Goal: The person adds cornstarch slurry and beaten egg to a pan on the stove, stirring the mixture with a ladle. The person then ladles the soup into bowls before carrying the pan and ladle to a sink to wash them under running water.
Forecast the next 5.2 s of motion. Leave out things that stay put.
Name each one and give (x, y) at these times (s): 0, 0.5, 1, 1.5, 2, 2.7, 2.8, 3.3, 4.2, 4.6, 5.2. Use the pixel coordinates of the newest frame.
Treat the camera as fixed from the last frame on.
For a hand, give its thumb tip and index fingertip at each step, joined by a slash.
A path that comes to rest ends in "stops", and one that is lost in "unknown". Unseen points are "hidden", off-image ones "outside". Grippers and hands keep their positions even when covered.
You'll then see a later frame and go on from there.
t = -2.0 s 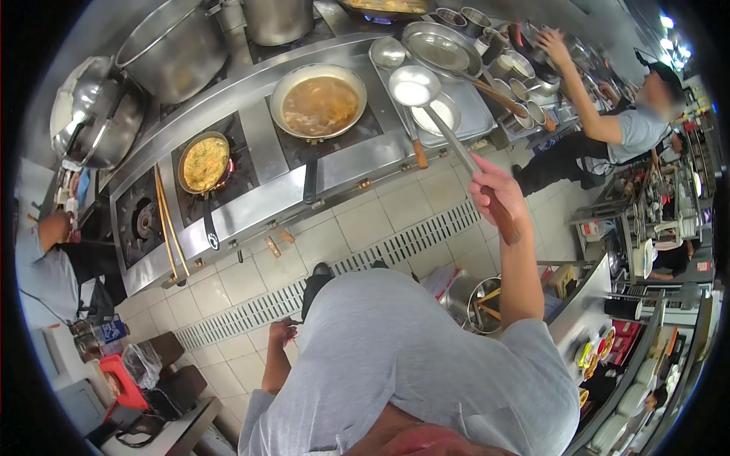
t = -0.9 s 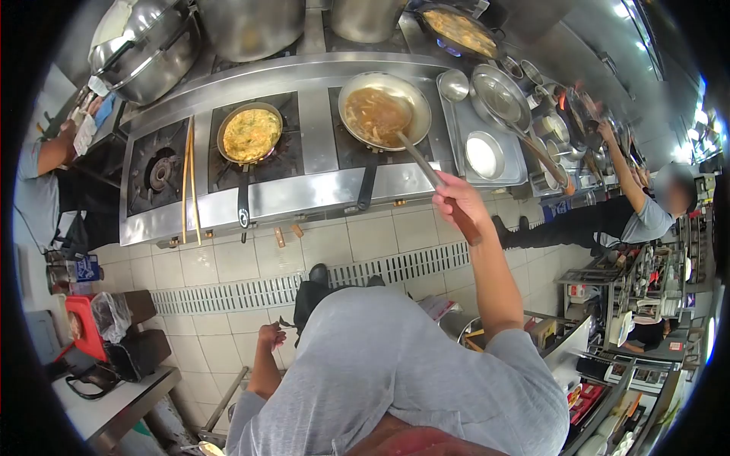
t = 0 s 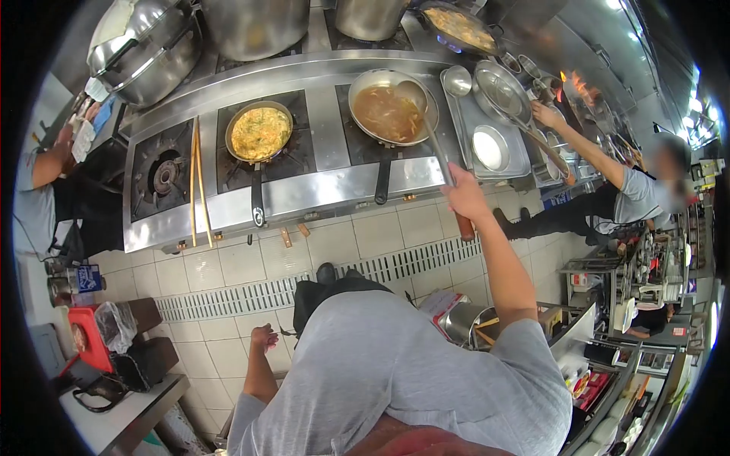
long steel ladle with wooden grip: (439, 153) (444, 151) (451, 141) (427, 162) (445, 144) (436, 163) (437, 155) (448, 163) (517, 203) (511, 205) (514, 192)
left hand: (269, 323)/(273, 330) (285, 340)/(289, 346) (257, 321)/(262, 328) (254, 321)/(259, 329) (256, 324)/(262, 330) (256, 325)/(262, 332) (256, 325)/(262, 332) (258, 319)/(261, 326) (258, 318)/(261, 319) (258, 319)/(260, 318) (258, 320)/(263, 326)
right hand: (447, 183)/(449, 162) (458, 178)/(451, 167) (456, 177)/(465, 153) (444, 175)/(444, 176) (452, 185)/(459, 161) (445, 188)/(443, 178) (445, 191)/(443, 177) (451, 203)/(462, 173) (507, 230)/(513, 214) (504, 232)/(510, 219) (519, 221)/(514, 210)

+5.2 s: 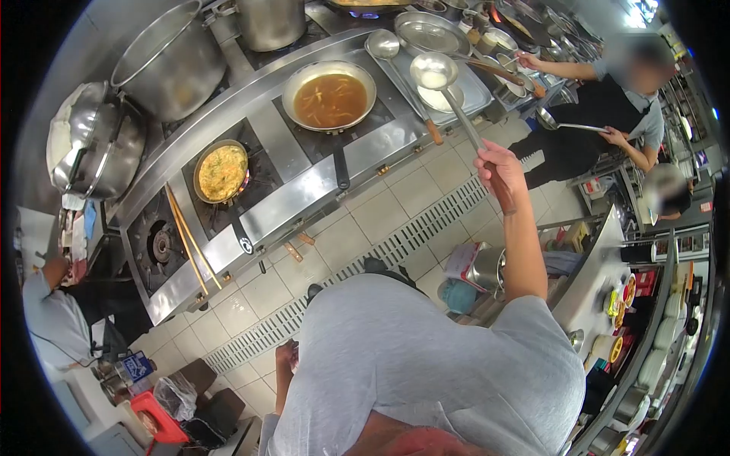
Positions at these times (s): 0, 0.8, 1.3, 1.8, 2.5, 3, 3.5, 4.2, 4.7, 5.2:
long steel ladle with wooden grip: (465, 123) (392, 112) (390, 115) (393, 104) (382, 103) (376, 122) (380, 112) (374, 135) (376, 108) (370, 131)
left hand: (290, 338)/(297, 342) (322, 254)/(323, 256) (338, 199)/(342, 199) (350, 209)/(358, 215) (296, 350)/(305, 358) (291, 346)/(301, 350) (291, 346)/(301, 350) (292, 348)/(301, 351) (300, 348)/(308, 353) (306, 356)/(317, 361)
right hand: (482, 150)/(475, 141) (407, 143)/(404, 119) (403, 132)/(396, 121) (415, 134)/(406, 107) (404, 132)/(398, 117) (390, 146)/(393, 140) (394, 144)/(395, 143) (386, 143)/(389, 147) (404, 148)/(396, 121) (401, 175)/(389, 142)

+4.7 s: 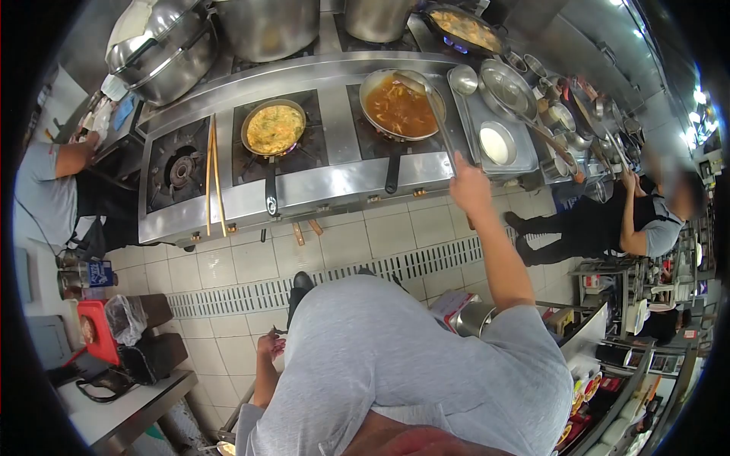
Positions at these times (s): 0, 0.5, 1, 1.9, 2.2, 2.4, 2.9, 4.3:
long steel ladle with wooden grip: (444, 135) (428, 152) (428, 151) (417, 152) stops
small frying pan with black handle: (274, 130) (274, 130) (274, 130) (267, 141) (271, 136) (267, 142) (267, 42) (271, 129)
omelette: (274, 129) (274, 129) (274, 129) (265, 141) (268, 136) (264, 139) outside (270, 127)
left hand: (274, 325)/(279, 333) (277, 335)/(284, 343) (268, 339)/(275, 347) (217, 351)/(227, 357) (219, 338)/(228, 344) (215, 334)/(224, 341) (210, 322)/(219, 327) (206, 331)/(213, 340)
right hand: (457, 179)/(459, 153) (442, 202)/(444, 169) (439, 207)/(456, 177) (266, 182)/(270, 198) (271, 183)/(276, 199) (267, 184)/(271, 199) (254, 99)/(256, 120) (267, 177)/(270, 195)

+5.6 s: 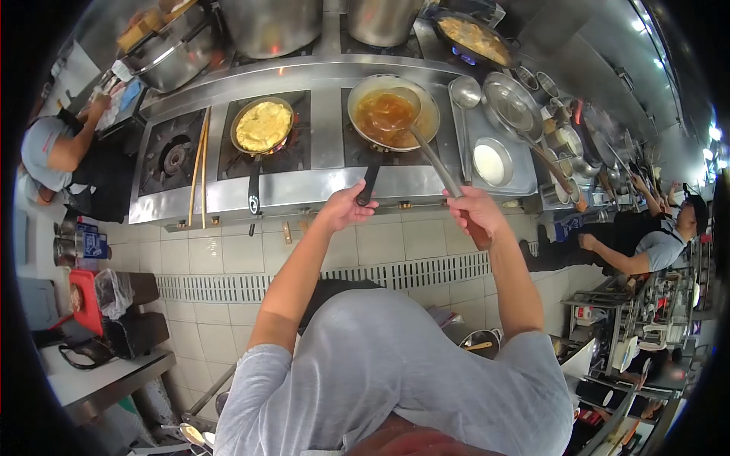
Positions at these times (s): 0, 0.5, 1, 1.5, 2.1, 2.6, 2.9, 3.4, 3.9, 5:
long steel ladle with wooden grip: (437, 163) (452, 140) (430, 156) (443, 139) (432, 154) (449, 159) (431, 171) (448, 138) (423, 168) (432, 162)
left hand: (362, 180)/(373, 196) (354, 203)/(361, 220) (255, 321)/(256, 332) (250, 289)/(254, 297) (261, 310)/(264, 318) (258, 304)/(261, 313) (257, 304)/(261, 313) (256, 302)/(259, 311) (256, 304)/(260, 313) (255, 298)/(257, 306)
right hand: (450, 199)/(448, 198) (468, 199)/(472, 167) (447, 196)/(443, 183) (458, 195)/(461, 163) (445, 196)/(444, 172) (463, 201)/(462, 170) (455, 198)/(450, 180) (470, 201)/(470, 165) (443, 196)/(439, 182) (443, 235)/(449, 193)

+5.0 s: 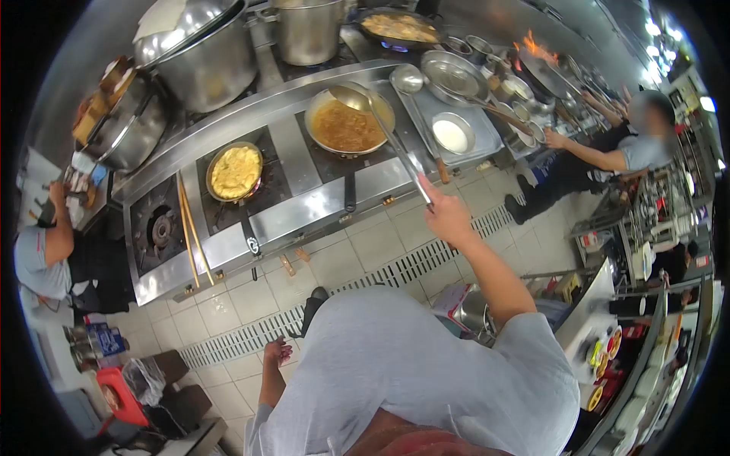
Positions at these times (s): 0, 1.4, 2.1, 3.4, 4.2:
long steel ladle with wooden grip: (399, 150) (487, 180) (424, 143) (392, 157) (406, 133)
right hand: (431, 210)/(423, 172) (496, 214)/(497, 199) (445, 185)/(444, 159) (411, 184)/(404, 162) (434, 176)/(428, 147)

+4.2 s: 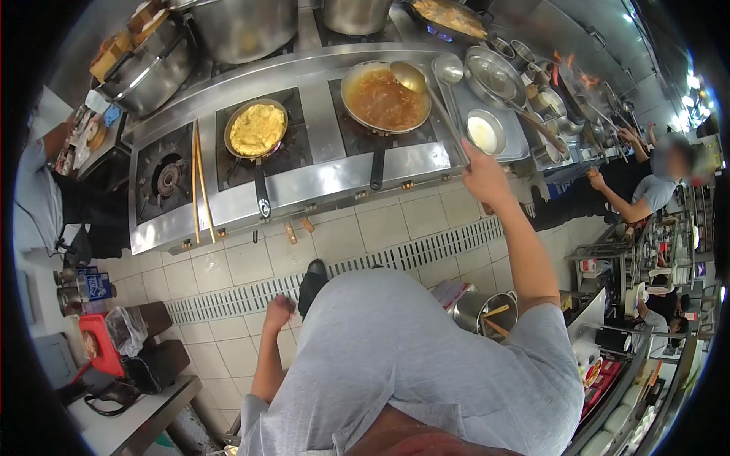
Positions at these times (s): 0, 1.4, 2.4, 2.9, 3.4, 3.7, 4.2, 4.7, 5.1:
long steel ladle with wooden grip: (448, 122) (443, 138) (427, 128) (404, 152) (416, 134) (407, 148) (381, 172) (381, 166) (375, 167)
left hand: (290, 304)/(289, 305) (331, 299)/(337, 287) (309, 293)/(318, 290) (200, 393)/(202, 409) (277, 296)/(285, 303) (332, 217)/(349, 226) (363, 193)/(376, 202) (357, 178)/(360, 187) (359, 170)/(363, 175)
right hand: (468, 172)/(467, 141) (462, 178)/(457, 152) (444, 181)/(446, 150) (407, 179)/(416, 161) (424, 188)/(428, 153) (391, 188)/(397, 183) (429, 271)/(432, 264) (461, 446)/(459, 440) (456, 442)/(458, 440)

